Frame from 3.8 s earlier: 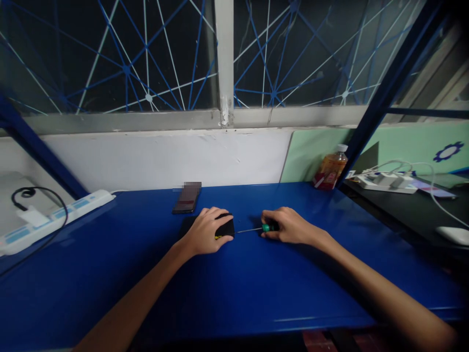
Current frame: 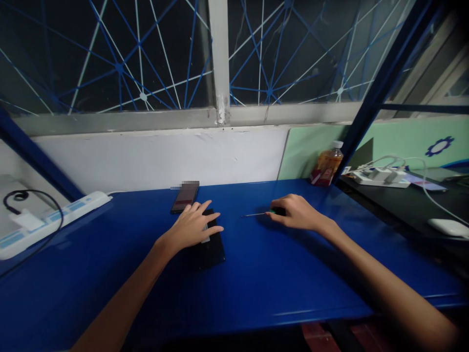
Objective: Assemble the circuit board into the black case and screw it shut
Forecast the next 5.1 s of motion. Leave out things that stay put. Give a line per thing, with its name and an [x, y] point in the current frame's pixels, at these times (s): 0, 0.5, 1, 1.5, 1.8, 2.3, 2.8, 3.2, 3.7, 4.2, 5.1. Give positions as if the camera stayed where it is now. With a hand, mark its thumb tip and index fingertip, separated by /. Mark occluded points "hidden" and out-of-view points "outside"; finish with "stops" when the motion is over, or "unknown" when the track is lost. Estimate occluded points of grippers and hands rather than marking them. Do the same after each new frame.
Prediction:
green and black screwdriver: [270, 212] [269, 214] [268, 216] [264, 224] [264, 226] [262, 225] stops
black case half with white label: [210, 242] [209, 244] [209, 244] [210, 238] [211, 236] stops
left hand: [221, 229]/[221, 216] [220, 212]/[216, 213] [224, 217]/[229, 222] [234, 237]/[236, 231] [228, 264]/[237, 231] [234, 256]/[236, 224] stops
right hand: [270, 214]/[272, 214] [267, 216]/[270, 215] [268, 217]/[270, 218] [263, 224]/[267, 228] [262, 227]/[266, 232] [258, 230]/[267, 232] [256, 231]/[263, 224] [259, 225]/[268, 229] [257, 223]/[266, 226] [258, 229]/[262, 220] [258, 227]/[262, 221]

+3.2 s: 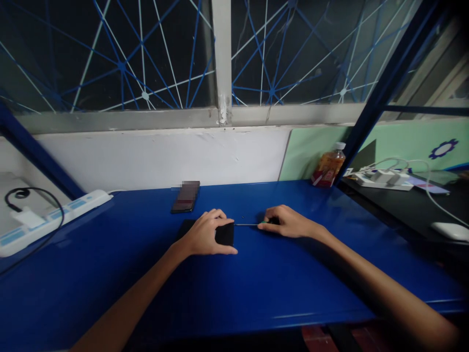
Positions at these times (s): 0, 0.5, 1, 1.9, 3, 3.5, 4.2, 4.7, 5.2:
left hand: [237, 255]/[237, 221] [237, 255]/[237, 221] [238, 256]/[237, 223] [237, 255]/[237, 221] [237, 255]/[237, 221] [237, 254]/[237, 221] [237, 256]/[236, 221] [240, 261]/[242, 232] [239, 257]/[241, 236]
right hand: [260, 226]/[269, 230] [259, 224]/[267, 227] [259, 230]/[263, 221] [259, 228]/[263, 222] [261, 230]/[264, 223] [263, 230]/[266, 223] [261, 233]/[263, 223] [263, 230]/[265, 226] [262, 232]/[264, 227]

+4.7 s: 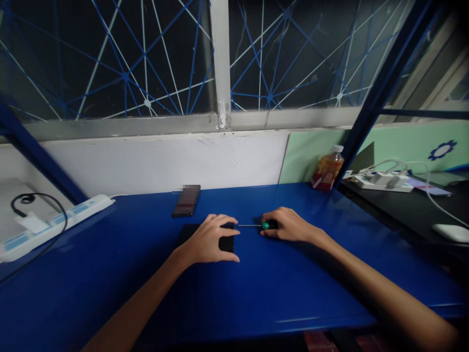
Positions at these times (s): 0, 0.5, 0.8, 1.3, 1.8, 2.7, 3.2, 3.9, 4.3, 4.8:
green and black screwdriver: [265, 226] [264, 227] [265, 224] [264, 225] [263, 224] [264, 223] [266, 222] [272, 213] [267, 225] [267, 223]
black case half with white label: [209, 239] [210, 237] [209, 238] [210, 238] [210, 238] [209, 239] [212, 236] [216, 232] [213, 231] [216, 224]
right hand: [263, 233]/[265, 229] [262, 235]/[264, 230] [263, 232]/[267, 228] [261, 226]/[263, 229] [259, 229]/[262, 224] [261, 225]/[265, 224] [263, 225]/[266, 223] [269, 216]/[274, 216] [265, 227]/[270, 230] [263, 226]/[269, 231]

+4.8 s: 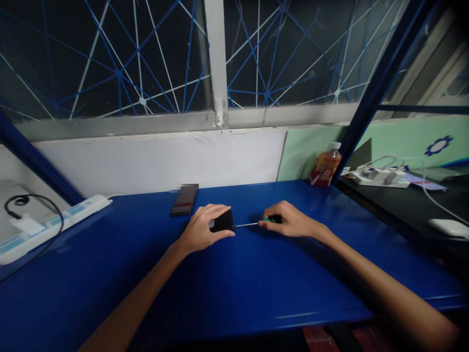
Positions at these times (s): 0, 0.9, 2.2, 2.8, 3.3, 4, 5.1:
left hand: [234, 234]/[232, 208] [234, 235]/[233, 210] [234, 239]/[235, 215] [234, 239]/[236, 217] [234, 239]/[236, 217] [233, 239]/[236, 219] [233, 239]/[237, 223]
right hand: [260, 224]/[267, 229] [260, 224]/[266, 229] [258, 240]/[264, 229] [260, 239]/[264, 229] [260, 232]/[266, 233] stops

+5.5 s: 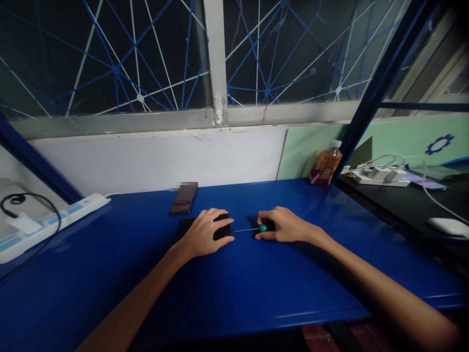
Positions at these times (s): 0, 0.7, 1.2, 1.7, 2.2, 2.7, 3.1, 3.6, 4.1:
green and black screwdriver: [262, 228] [262, 226] [262, 227] [262, 223] [273, 209] [273, 208] [270, 208] [264, 211] [262, 213]
black case half with white label: [209, 229] [209, 229] [209, 229] [205, 229] [207, 230] [219, 225] stops
left hand: [233, 238]/[236, 222] [233, 238]/[236, 222] [232, 238]/[236, 222] [234, 229]/[236, 230] [236, 233]/[237, 213] [239, 233]/[238, 217] [228, 237]/[230, 216] [226, 239]/[232, 217] [222, 235]/[225, 218]
right hand: [257, 237]/[262, 230] [257, 233]/[261, 226] [258, 238]/[264, 227] [257, 230]/[265, 226] [267, 212]/[278, 213] [267, 214]/[277, 212] [267, 212]/[274, 212] [266, 216]/[265, 210] [263, 217]/[263, 205]

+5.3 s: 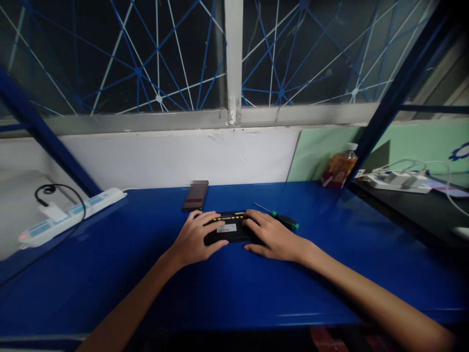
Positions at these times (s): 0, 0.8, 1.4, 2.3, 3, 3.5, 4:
black case half with white label: [229, 230] [229, 237] [229, 240] [230, 242] [227, 233] [224, 225] [225, 223]
green circuit board with yellow ports: [229, 219] [233, 223] [233, 226] hidden hidden [230, 236] [234, 240]
left hand: [225, 241]/[226, 226] [226, 257]/[227, 230] [224, 259]/[220, 229] [218, 266]/[221, 235] [217, 242]/[213, 231] [208, 238]/[207, 227] [208, 230]/[210, 224]
right hand: [247, 248]/[243, 225] [249, 254]/[245, 233] [249, 257]/[243, 224] [251, 260]/[243, 230] [249, 245]/[244, 227] [247, 232]/[244, 229] [250, 221]/[254, 225]

